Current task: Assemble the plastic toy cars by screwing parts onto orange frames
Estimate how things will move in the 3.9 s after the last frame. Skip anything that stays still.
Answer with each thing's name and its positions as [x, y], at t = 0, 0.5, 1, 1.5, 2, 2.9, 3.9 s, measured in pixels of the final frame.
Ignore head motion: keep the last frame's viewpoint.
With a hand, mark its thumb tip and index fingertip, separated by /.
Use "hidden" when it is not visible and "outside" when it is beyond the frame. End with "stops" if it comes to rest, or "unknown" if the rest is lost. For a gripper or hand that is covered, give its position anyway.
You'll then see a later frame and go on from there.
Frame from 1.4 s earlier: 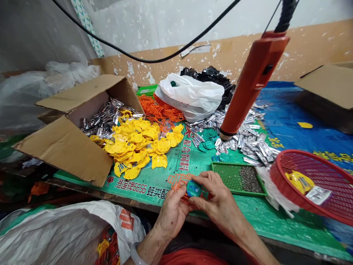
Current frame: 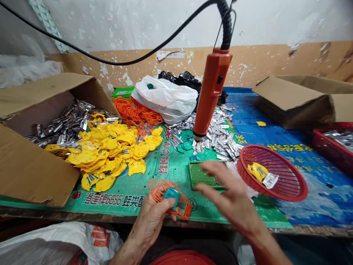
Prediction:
orange electric screwdriver: [211, 94] [206, 88] [216, 123] [213, 125] [211, 127] [222, 146] [220, 142]
orange toy car frame with teal part: [172, 199] [178, 197] [179, 192] stops
left hand: [179, 198]/[178, 190] [184, 199]/[185, 192] [186, 192]/[186, 187] [185, 189]/[183, 186] [184, 188]/[183, 186] [185, 190]/[183, 183] [185, 194]/[187, 190]
right hand: [199, 187]/[198, 168] [185, 107]/[189, 95] [193, 133]/[200, 131] [191, 136]/[199, 136] [190, 137]/[196, 134] [192, 160]/[203, 138] [184, 165]/[189, 147]

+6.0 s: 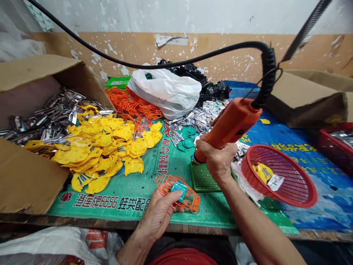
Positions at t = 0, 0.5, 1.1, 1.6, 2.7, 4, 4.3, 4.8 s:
orange electric screwdriver: [228, 128] [228, 128] [268, 147] [260, 146] [265, 148] [235, 127] [232, 128] [230, 129]
right hand: [197, 140]/[203, 142] [198, 139]/[203, 139] [210, 162]/[219, 154] [205, 164]/[212, 160] [201, 167]/[210, 138] [202, 140]/[207, 141] [200, 141]/[204, 143] [198, 142]/[203, 142]

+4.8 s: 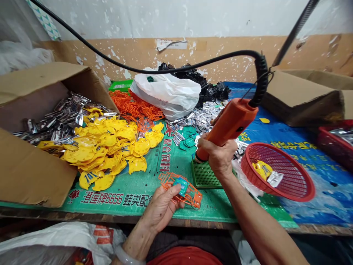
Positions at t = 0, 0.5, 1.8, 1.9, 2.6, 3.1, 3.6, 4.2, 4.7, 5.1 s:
orange electric screwdriver: [228, 127] [238, 125] [243, 152] [242, 151] [241, 148] [239, 148] [237, 149] [244, 148] [252, 153] [235, 162]
right hand: [198, 140]/[203, 140] [204, 136]/[210, 137] [203, 170]/[214, 135] [202, 169]/[213, 134] [201, 166]/[216, 130] [198, 167]/[207, 160] [197, 167]/[205, 155] [195, 171]/[203, 152] [190, 175]/[193, 172] [189, 179]/[199, 183]

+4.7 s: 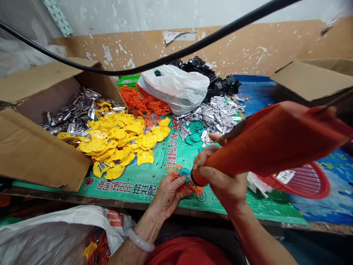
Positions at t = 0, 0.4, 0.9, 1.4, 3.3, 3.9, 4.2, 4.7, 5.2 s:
orange electric screwdriver: [265, 144] [246, 154] [242, 120] [258, 97] [216, 77] stops
orange toy car frame with teal part: [184, 178] [183, 178] [188, 174] [194, 191] [171, 171] [171, 172] [170, 176] [168, 174] [173, 171]
silver plastic car part: hidden hidden hidden hidden hidden [183, 170] [175, 172] [177, 170] [181, 169]
left hand: [190, 177]/[190, 175] [191, 176]/[190, 177] [188, 171]/[183, 169] [196, 186]/[191, 174] [174, 171]/[175, 167] [172, 166]/[174, 163] [170, 170]/[173, 165] [172, 172]/[175, 165] [177, 173]/[182, 165]
right hand: [198, 166]/[201, 163] [197, 169]/[207, 173] [213, 137]/[221, 131] [250, 132]/[278, 108] [224, 124]/[226, 122] [188, 170]/[190, 168] [178, 177]/[177, 174] [177, 176]/[176, 176] [179, 175]/[176, 161]

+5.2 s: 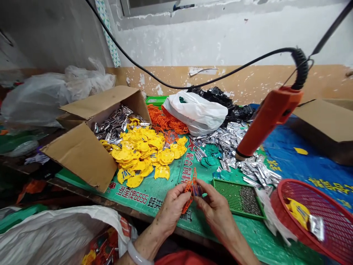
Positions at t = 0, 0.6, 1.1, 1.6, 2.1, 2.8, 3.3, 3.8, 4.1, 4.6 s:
orange toy car frame with teal part: [190, 191] [193, 193] [195, 190] [198, 194] [199, 198] [200, 198] [199, 198] [197, 200] [195, 201] [199, 198]
silver plastic car part: [197, 191] [200, 195] [199, 200] [202, 210] hidden hidden hidden hidden hidden [201, 212]
left hand: [194, 193]/[199, 187] [197, 193]/[203, 191] [199, 203]/[205, 203] [199, 216]/[210, 211] [194, 217]/[208, 212] [195, 217]/[207, 213] [195, 219]/[208, 215] [196, 222]/[206, 223] [195, 223]/[202, 229] [188, 210]/[193, 212]
right hand: [195, 196]/[192, 182] [202, 192]/[203, 189] [199, 199]/[199, 198] [206, 210]/[203, 211] [211, 219]/[206, 215] [212, 220]/[205, 216] [211, 221]/[205, 217] [213, 217]/[208, 213] [209, 218]/[201, 219] [214, 217]/[208, 215]

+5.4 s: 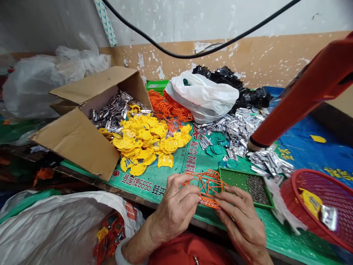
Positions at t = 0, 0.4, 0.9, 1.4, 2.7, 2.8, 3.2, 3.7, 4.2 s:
orange electric screwdriver: [301, 92] [301, 92] [301, 92] [301, 92] [271, 89] [266, 91] [278, 134] [267, 139] [265, 139]
orange toy car frame with teal part: [204, 187] [203, 186] [204, 185] [202, 189] [194, 194] [195, 194] [197, 194] stops
silver plastic car part: [207, 201] [206, 200] [207, 200] [207, 204] [196, 188] [197, 189] [201, 188] stops
left hand: [195, 199]/[203, 203] [195, 199]/[202, 205] [198, 200]/[205, 199] [198, 201]/[202, 204] [204, 190]/[199, 194] [204, 191]/[199, 194] [206, 191]/[204, 194] stops
right hand: [220, 206]/[214, 204] [219, 205]/[212, 203] [217, 205]/[212, 202] [213, 207]/[209, 207] [238, 117]/[249, 95] [230, 116]/[235, 100] [233, 145]/[239, 146] [228, 149]/[235, 154] [226, 151]/[233, 154]

